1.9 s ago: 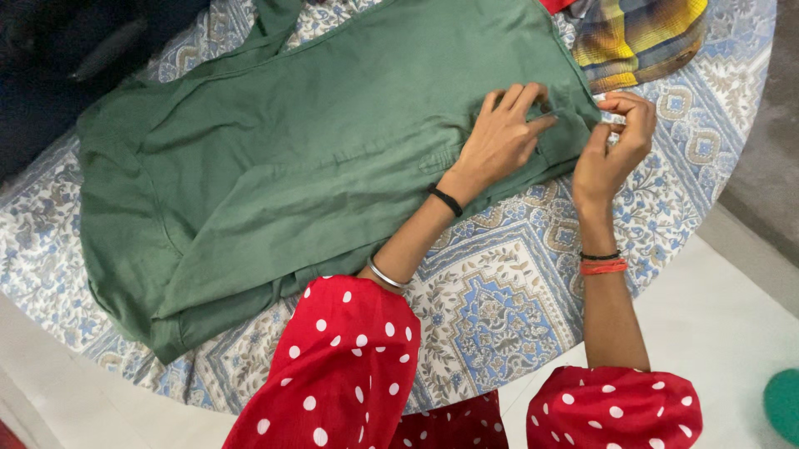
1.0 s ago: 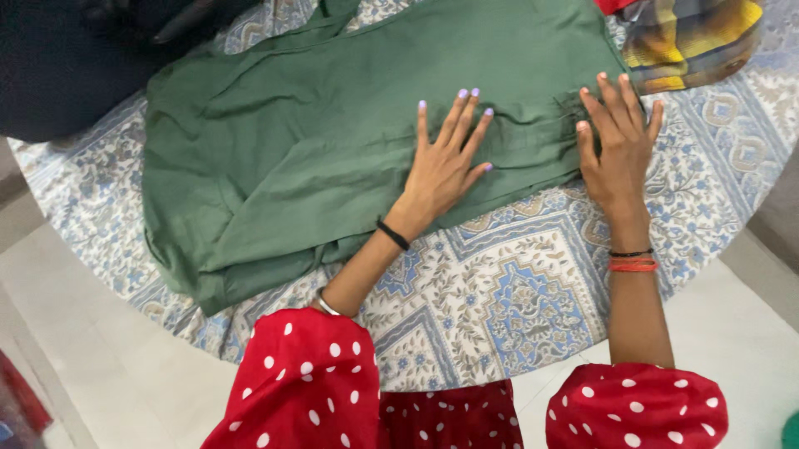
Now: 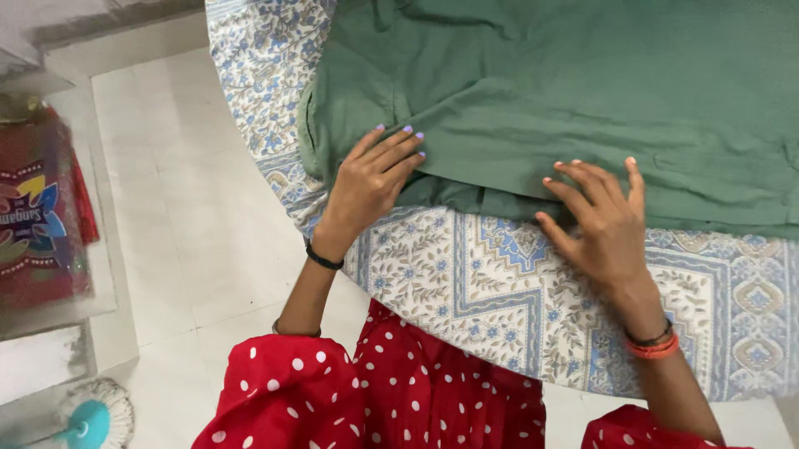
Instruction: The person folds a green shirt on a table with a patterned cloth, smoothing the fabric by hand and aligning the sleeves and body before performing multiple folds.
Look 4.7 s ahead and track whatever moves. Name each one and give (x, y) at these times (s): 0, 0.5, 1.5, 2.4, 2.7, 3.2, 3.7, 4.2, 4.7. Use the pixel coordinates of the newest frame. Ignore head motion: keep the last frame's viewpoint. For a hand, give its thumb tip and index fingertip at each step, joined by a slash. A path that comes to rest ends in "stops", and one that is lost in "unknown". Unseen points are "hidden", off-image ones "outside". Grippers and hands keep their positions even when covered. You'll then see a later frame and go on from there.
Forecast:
green long-sleeved shirt: (562, 100) (537, 109) (545, 101) (551, 98) (560, 108) (571, 94) (572, 102) (562, 130) (557, 138)
left hand: (408, 170)/(420, 153) (328, 156)/(337, 145) (427, 212)/(433, 192) (471, 164)/(473, 135) (495, 164)/(491, 109) (494, 87)/(494, 65) outside (472, 34)/(473, 14) (487, 105)/(488, 103)
right hand: (542, 214)/(551, 183) (543, 206)/(549, 157) (509, 205)/(507, 193) (551, 165)/(555, 140) (648, 155)/(688, 116) (693, 103)/(713, 71) (695, 2)/outside (793, 54)/outside outside

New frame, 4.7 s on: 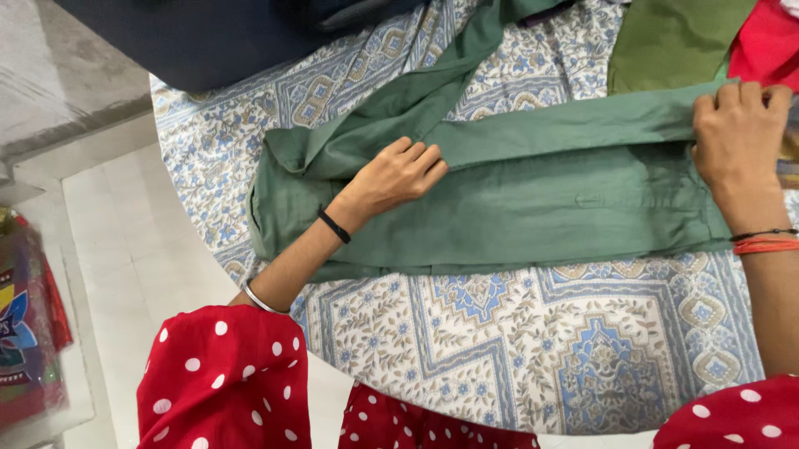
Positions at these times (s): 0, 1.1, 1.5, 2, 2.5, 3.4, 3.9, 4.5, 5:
green long-sleeved shirt: (499, 187) (508, 194) (509, 194) (508, 192) (522, 190) (485, 198) (487, 196) (483, 198) (502, 196)
left hand: (428, 167)/(428, 165) (460, 191)/(434, 177) (538, 166)/(548, 121) (522, 162)/(530, 129) (423, 184)/(425, 147) (279, 205)/(308, 209) (395, 186)/(396, 147) (365, 171)/(392, 151) (361, 167)/(361, 167)
right hand: (704, 139)/(717, 123) (709, 171)/(709, 152) (592, 135)/(627, 93) (666, 129)/(709, 100) (463, 95)/(455, 61) (447, 296)/(425, 283) (394, 340)/(387, 317) (434, 252)/(431, 262) (509, 139)/(511, 137)

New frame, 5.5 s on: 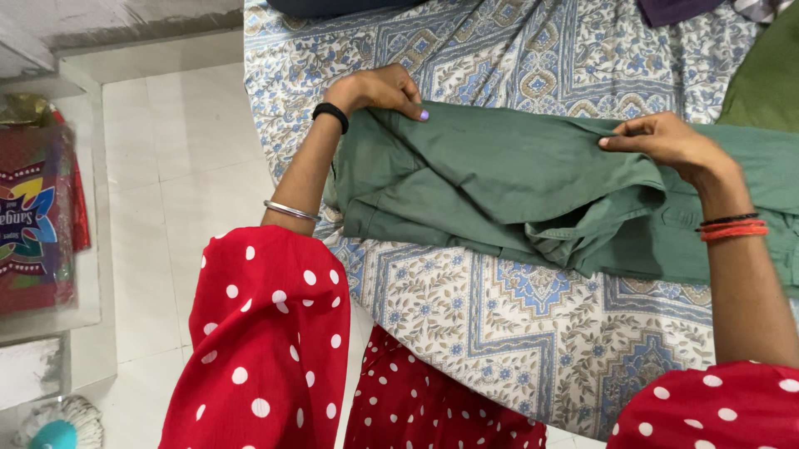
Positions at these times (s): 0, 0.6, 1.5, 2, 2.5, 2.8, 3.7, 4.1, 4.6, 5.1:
green long-sleeved shirt: (581, 193) (586, 185) (582, 180) (571, 181) (563, 180) (567, 181) (575, 181) (562, 186) (599, 192) (592, 184)
left hand: (425, 118)/(412, 115) (563, 147)/(567, 138) (565, 167)/(582, 128) (564, 166)/(581, 128) (572, 122)/(572, 103) (575, 117)/(571, 108) (574, 108)/(569, 103) (574, 106)/(562, 100) (455, 100)/(452, 93) (393, 90)/(388, 88)
right hand: (604, 146)/(613, 152) (598, 237)/(615, 250) (780, 155)/(795, 148) outside outside outside outside outside (774, 171)/outside (700, 154)/(741, 129)

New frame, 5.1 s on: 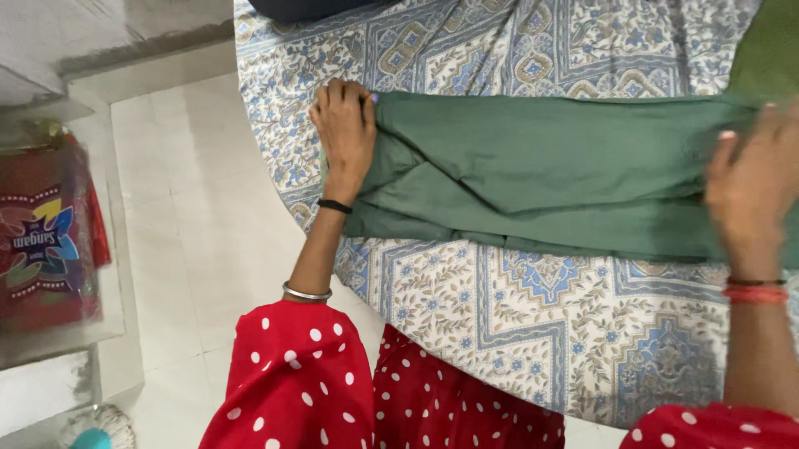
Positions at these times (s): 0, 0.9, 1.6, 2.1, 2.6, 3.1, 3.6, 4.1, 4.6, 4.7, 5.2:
green long-sleeved shirt: (581, 175) (566, 175) (570, 179) (587, 171) (559, 173) (546, 178) (541, 170) (555, 174) (560, 173) (559, 170) (556, 175)
left hand: (373, 97)/(367, 95) (377, 88)/(369, 95) (492, 133)/(481, 97) (527, 156)/(502, 106) (731, 152)/(734, 140) outside outside outside outside outside (797, 144)/outside
right hand: (688, 134)/(729, 106) (477, 201)/(486, 199) (515, 179)/(518, 141) (669, 155)/(699, 111) outside outside outside outside outside stops

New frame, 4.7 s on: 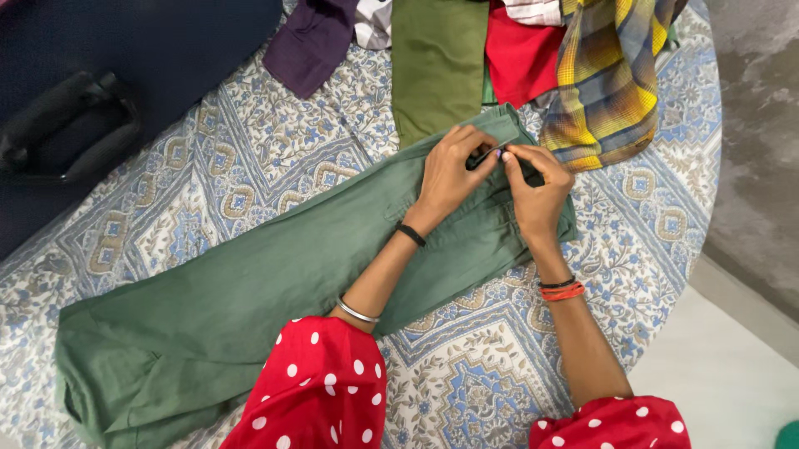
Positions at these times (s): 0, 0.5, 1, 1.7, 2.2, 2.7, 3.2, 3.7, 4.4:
left hand: (495, 155)/(490, 146) (492, 156)/(492, 146) (490, 161)/(488, 148) (497, 162)/(499, 144) (495, 163)/(500, 142) (491, 167)/(496, 121) (490, 158)/(490, 112) (492, 169)/(518, 138) (497, 160)/(498, 153)
right hand: (507, 156)/(512, 147) (501, 159)/(507, 154) (504, 160)/(506, 149) (506, 157)/(513, 158) (503, 162)/(510, 160) (500, 165)/(506, 138) (500, 163)/(509, 158) (505, 158)/(519, 163) (514, 158)/(524, 156)

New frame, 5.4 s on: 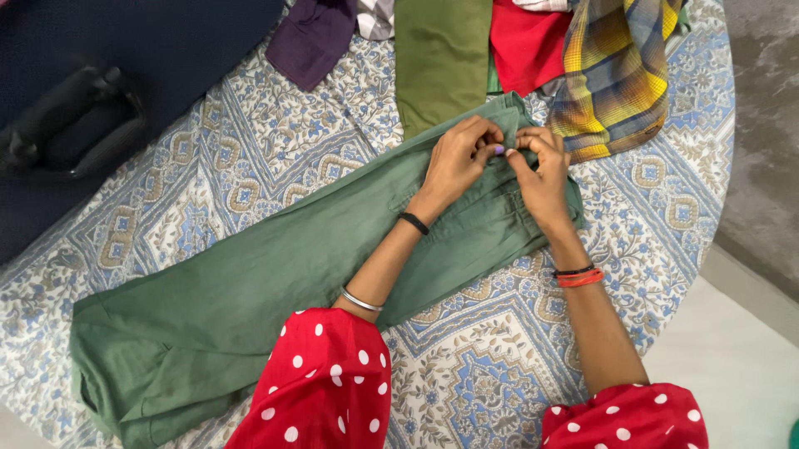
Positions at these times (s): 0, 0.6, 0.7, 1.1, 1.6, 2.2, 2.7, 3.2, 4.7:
left hand: (497, 148)/(495, 136) (503, 158)/(493, 144) (503, 159)/(493, 143) (501, 154)/(495, 144) (499, 150)/(494, 143) (500, 161)/(496, 150) (501, 157)/(500, 132) (498, 151)/(501, 134) (493, 160)/(497, 117)

